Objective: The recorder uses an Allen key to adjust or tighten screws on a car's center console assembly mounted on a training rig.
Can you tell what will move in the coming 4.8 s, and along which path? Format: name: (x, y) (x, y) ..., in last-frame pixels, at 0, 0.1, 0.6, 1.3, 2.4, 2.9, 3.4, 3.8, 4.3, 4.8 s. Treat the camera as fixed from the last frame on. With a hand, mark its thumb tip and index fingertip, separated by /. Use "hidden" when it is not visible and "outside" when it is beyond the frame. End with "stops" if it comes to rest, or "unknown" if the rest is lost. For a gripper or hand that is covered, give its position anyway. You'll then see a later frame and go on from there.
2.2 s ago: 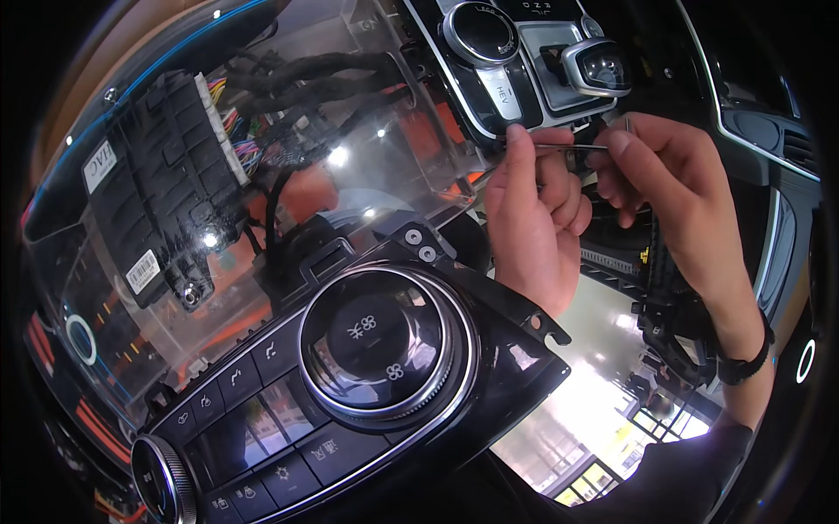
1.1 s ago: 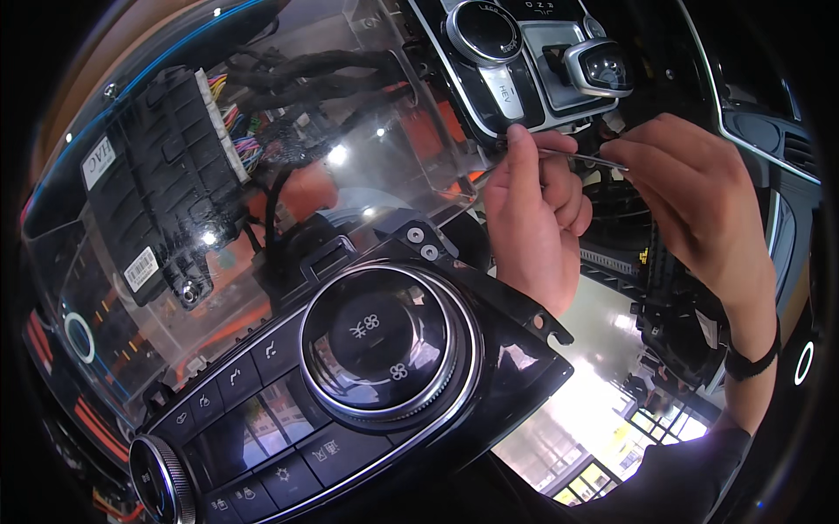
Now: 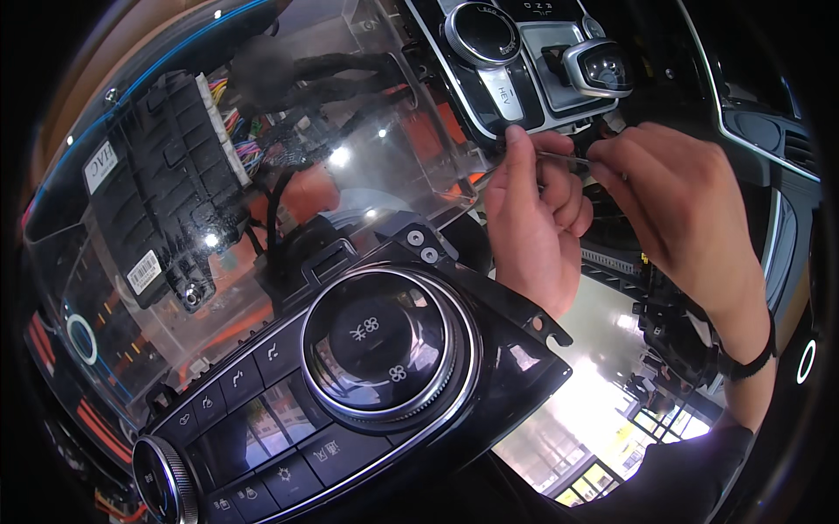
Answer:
silver L-shaped Allen key: (572, 159) (571, 158) (571, 160) (573, 161) (576, 153) (581, 149) (593, 143) (590, 141) (592, 153) (592, 152)
left hand: (507, 130)/(561, 143) (505, 129)/(560, 141) (501, 129)/(558, 138) (501, 126)/(559, 139) (508, 122)/(571, 142) (522, 119)/(585, 142) (525, 112)/(591, 136) (524, 112)/(596, 135) unknown
right hand: (600, 175)/(613, 159) (618, 174)/(621, 151) (611, 183)/(627, 157) (597, 147)/(637, 184) (616, 169)/(622, 155) (597, 158)/(620, 192) (624, 162)/(624, 138) (629, 136)/(592, 85) (613, 145)/(635, 171) (600, 178)/(628, 169)

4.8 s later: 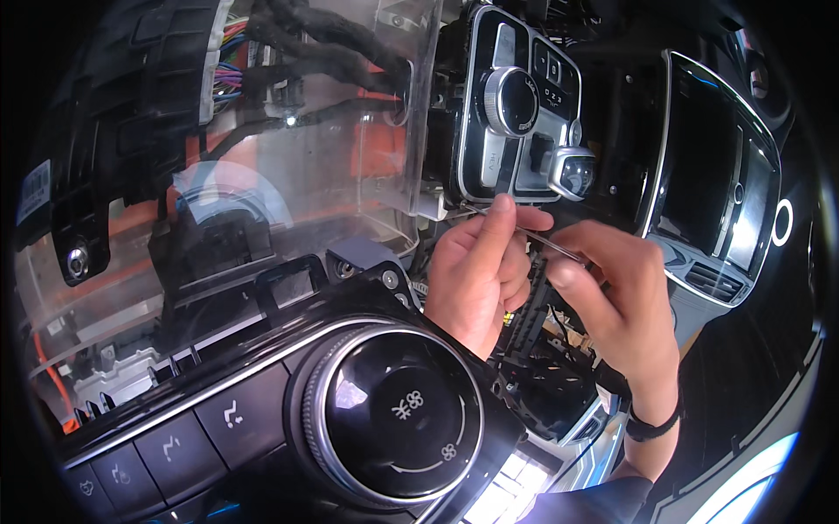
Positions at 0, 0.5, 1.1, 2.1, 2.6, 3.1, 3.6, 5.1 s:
silver L-shaped Allen key: (543, 241) (541, 236) (540, 233) (534, 239) (534, 232) (538, 223) (535, 235) (532, 238)
left hand: (499, 186)/(544, 221) (499, 188)/(548, 210) (493, 184)/(547, 214) (490, 185)/(545, 207) (488, 180)/(547, 202) (488, 182)/(544, 197) (490, 180)/(546, 208) (489, 182)/(543, 193)
right hand: (546, 265)/(563, 262) (582, 241)/(574, 224) (584, 256)/(589, 234) (553, 266)/(552, 270) (578, 264)/(580, 230) (575, 241)/(558, 246) (569, 236)/(551, 259) (581, 226)/(573, 305)

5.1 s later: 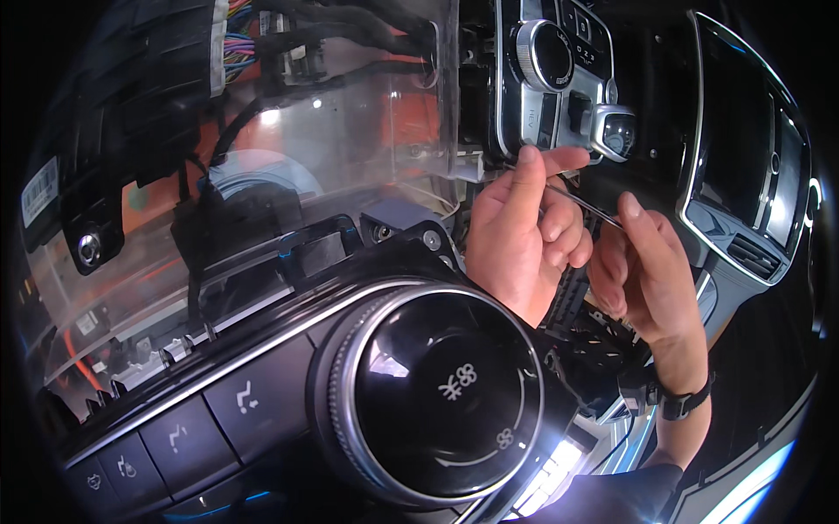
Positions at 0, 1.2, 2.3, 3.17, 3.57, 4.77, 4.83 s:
silver L-shaped Allen key: (577, 200) (585, 203) (578, 203) (566, 191) (562, 184) (568, 190) (567, 183)
left hand: (528, 141)/(584, 153) (538, 145)/(595, 173) (526, 137)/(586, 164) (531, 160)/(572, 176) unknown
right hand: (627, 187)/(621, 273) (610, 217)/(637, 226) (596, 221)/(626, 224) (595, 207)/(608, 213) (593, 196)/(605, 208) (601, 210)/(624, 209) (606, 204)/(625, 198)

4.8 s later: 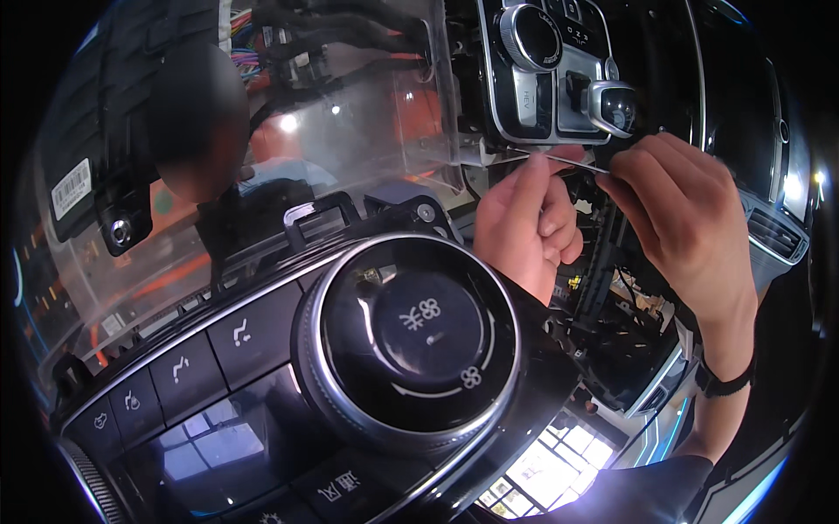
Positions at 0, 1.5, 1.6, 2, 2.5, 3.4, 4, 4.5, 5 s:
silver L-shaped Allen key: (572, 162) (572, 176) (573, 179) (551, 180) (566, 160) (549, 169) (573, 161) (564, 159) (559, 155)
left hand: (525, 150)/(575, 152) (508, 141)/(537, 139) (510, 141)/(538, 138) (474, 142)/(530, 141) (489, 153)/(540, 143) (498, 140)/(533, 144) (496, 144)/(533, 145) (482, 144)/(518, 138) (493, 144)/(536, 140)
right hand: (613, 181)/(629, 172) (619, 187)/(615, 234) (610, 197)/(611, 237) (627, 245)/(626, 208) (604, 162)/(605, 206) (599, 214)/(607, 191) (625, 205)/(633, 186) (581, 224)/(597, 202) (588, 190)/(601, 175)

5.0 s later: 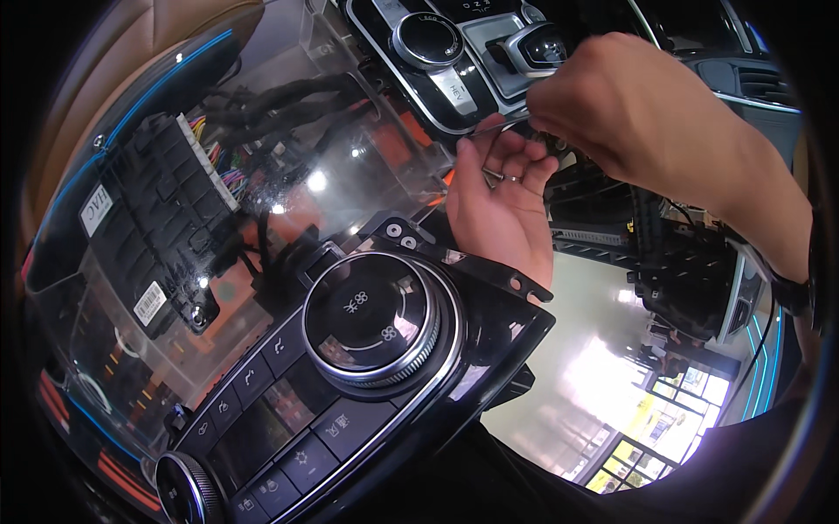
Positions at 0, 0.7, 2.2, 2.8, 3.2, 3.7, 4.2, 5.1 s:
silver L-shaped Allen key: (509, 124) (492, 133) (529, 171) (506, 191) (472, 163) (470, 141) (479, 145) (479, 198)
left hand: (456, 142)/(493, 118) (456, 148)/(492, 110) (487, 378)/(506, 388) outside outside outside outside outside/(319, 6)
right hand: (549, 141)/(556, 121) (511, 152)/(516, 121) (519, 190)/(489, 185) (507, 220)/(482, 228) (472, 174)/(442, 177) (464, 161)/(450, 160) (464, 156)/(452, 150) (434, 162)/(453, 141)

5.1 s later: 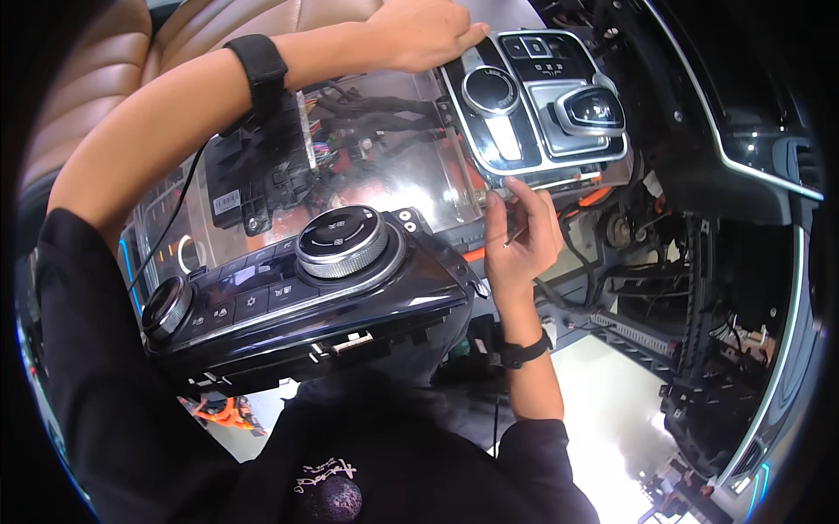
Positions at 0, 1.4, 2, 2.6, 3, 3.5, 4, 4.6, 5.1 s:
silver L-shaped Allen key: (515, 236) (520, 234) (557, 247) (549, 198) (540, 195) (544, 196) (518, 130) (511, 113) (523, 129)
left hand: (478, 34)/(433, 40) (471, 34)/(461, 25) (445, 187)/(441, 198) (490, 161)/(502, 159) (499, 158)/(506, 167) (514, 183)/(505, 186) (494, 141)/(491, 137) (505, 141)/(500, 136) (521, 153)/(520, 138)
right hand: (487, 193)/(505, 178) (508, 185)/(513, 180) (561, 252)/(564, 242) (549, 213)/(550, 213) (567, 212)/(566, 212) (567, 209)/(570, 200) unknown

